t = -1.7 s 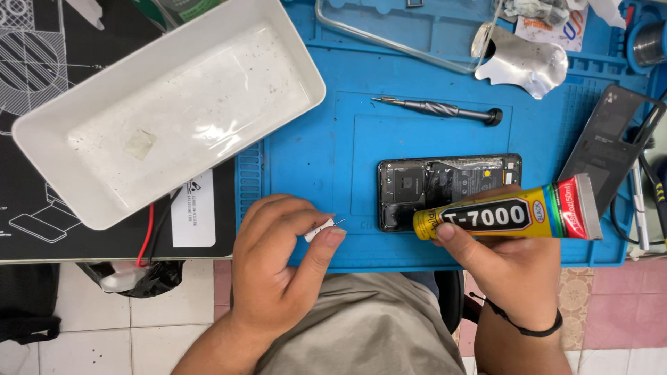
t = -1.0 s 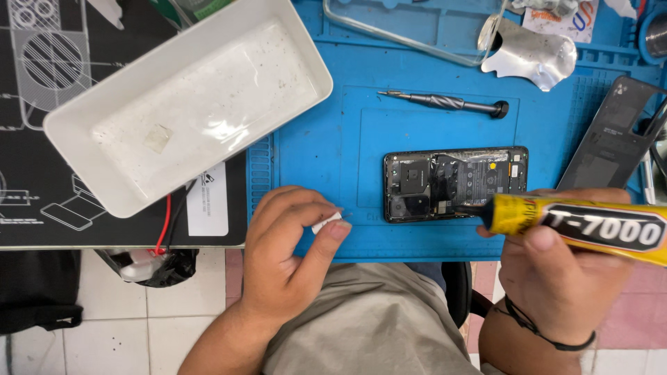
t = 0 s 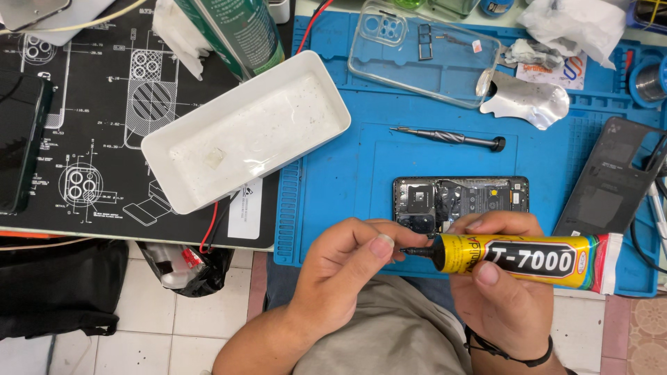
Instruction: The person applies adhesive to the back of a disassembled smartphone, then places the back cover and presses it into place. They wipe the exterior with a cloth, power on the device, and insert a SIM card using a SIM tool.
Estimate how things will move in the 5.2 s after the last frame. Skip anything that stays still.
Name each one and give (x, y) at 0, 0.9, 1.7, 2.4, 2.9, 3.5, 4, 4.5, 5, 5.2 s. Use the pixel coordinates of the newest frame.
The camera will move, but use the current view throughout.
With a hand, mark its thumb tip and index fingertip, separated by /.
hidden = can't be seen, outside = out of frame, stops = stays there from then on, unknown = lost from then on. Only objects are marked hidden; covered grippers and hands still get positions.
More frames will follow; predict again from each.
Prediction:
yellow T-7000 glue tube: (521, 257) (524, 256) (564, 246) (576, 68) (563, 99) stops
small white pin cap: hidden hidden (436, 272) (548, 183) (623, 123) stops
dark gray phone back cover: (610, 179) (610, 179) (610, 179) (610, 179) (626, 187) (503, 306) (457, 352) (478, 217) (455, 203) (454, 204)
left hand: (379, 241)/(395, 253) (386, 241)/(401, 251) (462, 302)/(450, 258) (335, 209)/(354, 183) (365, 231)/(365, 204) (417, 307)/(410, 237) (414, 358)/(424, 339) (382, 264)/(370, 205) (407, 248)/(397, 200) (406, 244)/(395, 200)
right hand: (484, 269)/(483, 241) (490, 267)/(488, 239) (508, 268)/(503, 242) (601, 82)/(605, 52) (618, 200)/outside (543, 325)/(555, 308) outside/(480, 359) (490, 261)/(475, 205) (463, 245)/(444, 201) (463, 245)/(441, 201)

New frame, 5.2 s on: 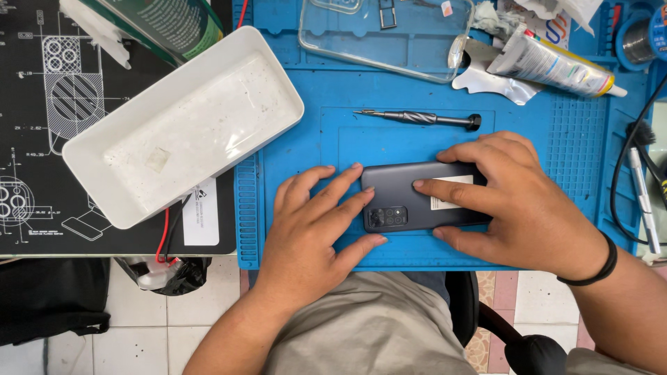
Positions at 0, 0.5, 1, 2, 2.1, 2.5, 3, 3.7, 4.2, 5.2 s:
left hand: (382, 242)/(368, 194) (381, 235)/(370, 194) (393, 230)/(380, 191) (456, 224)/(455, 183) (447, 228)/(454, 183) (376, 241)/(374, 181) (369, 236)/(362, 184) (360, 237)/(360, 183) stops
right hand: (444, 237)/(417, 193) (444, 238)/(418, 191) (452, 216)/(437, 181) (492, 198)/(502, 163) (481, 206)/(494, 166) (425, 230)/(426, 176) (402, 230)/(388, 201) (377, 249)/(360, 218) (369, 253)/(362, 211) (370, 268)/(367, 227)

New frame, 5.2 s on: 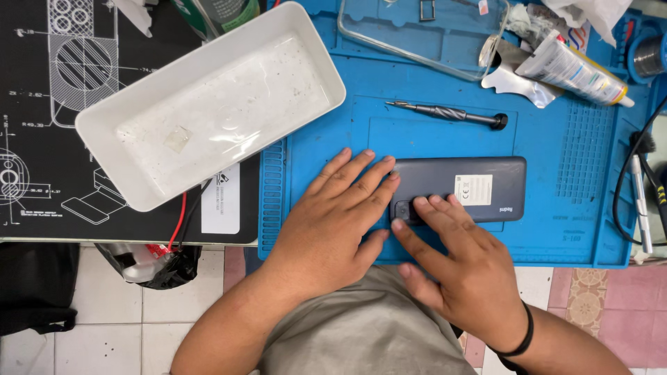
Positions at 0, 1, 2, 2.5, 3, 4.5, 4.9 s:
crumpled white wiping cloth: (589, 12) (589, 12) (589, 12) (589, 12) (589, 12) outside outside
left hand: (382, 230)/(393, 176) (385, 232)/(395, 177) (396, 234)/(401, 183) (392, 234)/(386, 155) (382, 205)/(381, 153) (419, 228)/(390, 153) (465, 216)/(450, 131)
right hand: (396, 262)/(396, 221) (374, 259)/(396, 204) (412, 237)/(437, 198) (391, 255)/(423, 169) (385, 287)/(396, 247) outside outside

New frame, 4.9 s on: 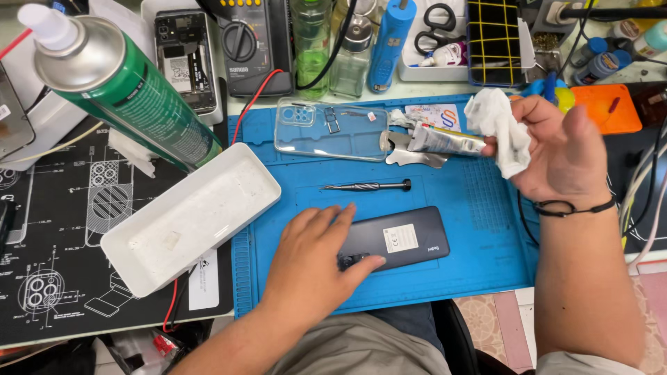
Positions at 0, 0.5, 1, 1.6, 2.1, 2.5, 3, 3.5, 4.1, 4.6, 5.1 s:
dark gray phone back cover: (391, 240) (398, 243) (344, 225) (361, 238) (360, 231) stops
black smartphone: (391, 240) (398, 243) (344, 225) (361, 238) (360, 231) stops
crumpled white wiping cloth: (498, 127) (510, 136) (493, 195) (447, 265) (478, 239) (473, 177) (417, 69) (387, 170) (406, 257) (486, 108) (495, 101)
left hand: (377, 265)/(349, 208) (402, 268)/(389, 226) (349, 229)/(346, 218) (389, 274)/(377, 262) (383, 268)/(381, 231) (387, 295)/(373, 239) (380, 298)/(365, 239) (337, 235)/(321, 212) (369, 266)/(359, 256) (383, 278)/(370, 264) (383, 284)/(372, 269)
right hand: (516, 124)/(510, 122) (515, 146)/(514, 118) (490, 202)/(486, 179) (444, 263)/(435, 248) (468, 241)/(475, 227) (458, 178)/(471, 169) (415, 67)/(406, 44) (395, 165)/(381, 149) (385, 273)/(385, 265) (485, 89)/(487, 88) (490, 75)/(485, 76)

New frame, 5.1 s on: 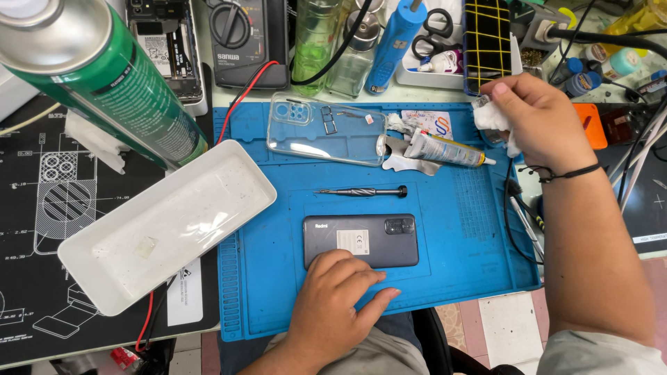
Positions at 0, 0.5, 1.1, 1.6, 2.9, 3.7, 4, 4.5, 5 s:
crumpled white wiping cloth: (493, 120) (494, 129) (493, 138) (499, 173) (424, 235) (373, 14) (369, 13) (370, 3) (373, 7)
left hand: (394, 297)/(381, 282) (395, 297)/(381, 282) (395, 297)/(381, 281) (396, 296)/(383, 279) (410, 315)/(399, 255) (404, 326)/(399, 258) stops
right hand: (491, 94)/(484, 94) (487, 116)/(479, 103) (491, 132)/(485, 96) (503, 146)/(487, 146) (421, 266)/(420, 236) (381, 54)/(370, 42) (388, 49)/(372, 37) (389, 49)/(376, 41) (387, 47)/(372, 37)

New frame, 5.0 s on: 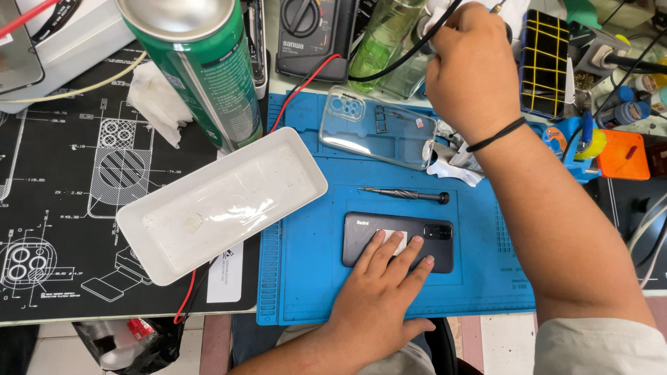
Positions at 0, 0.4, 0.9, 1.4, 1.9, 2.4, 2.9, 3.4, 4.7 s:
crumpled white wiping cloth: (442, 15) (442, 8) (442, 9) (441, 11) (446, 28) (511, 212) (463, 272) (468, 265) (428, 278)
left hand: (431, 332)/(428, 263) (429, 331)/(428, 261) (429, 331)/(428, 262) (430, 332)/(426, 261) (431, 333)/(429, 264) (433, 334)/(431, 267) (442, 334)/(431, 271) (442, 335)/(431, 271) (347, 269)/(344, 227)
right hand: (448, 55)/(436, 44) (447, 58)/(436, 47) (447, 53)/(434, 38) (444, 57)/(433, 45) (445, 59)/(435, 43) (536, 207)/(515, 182) (451, 303)/(453, 271) (452, 289)/(457, 253) (439, 310)/(420, 288)

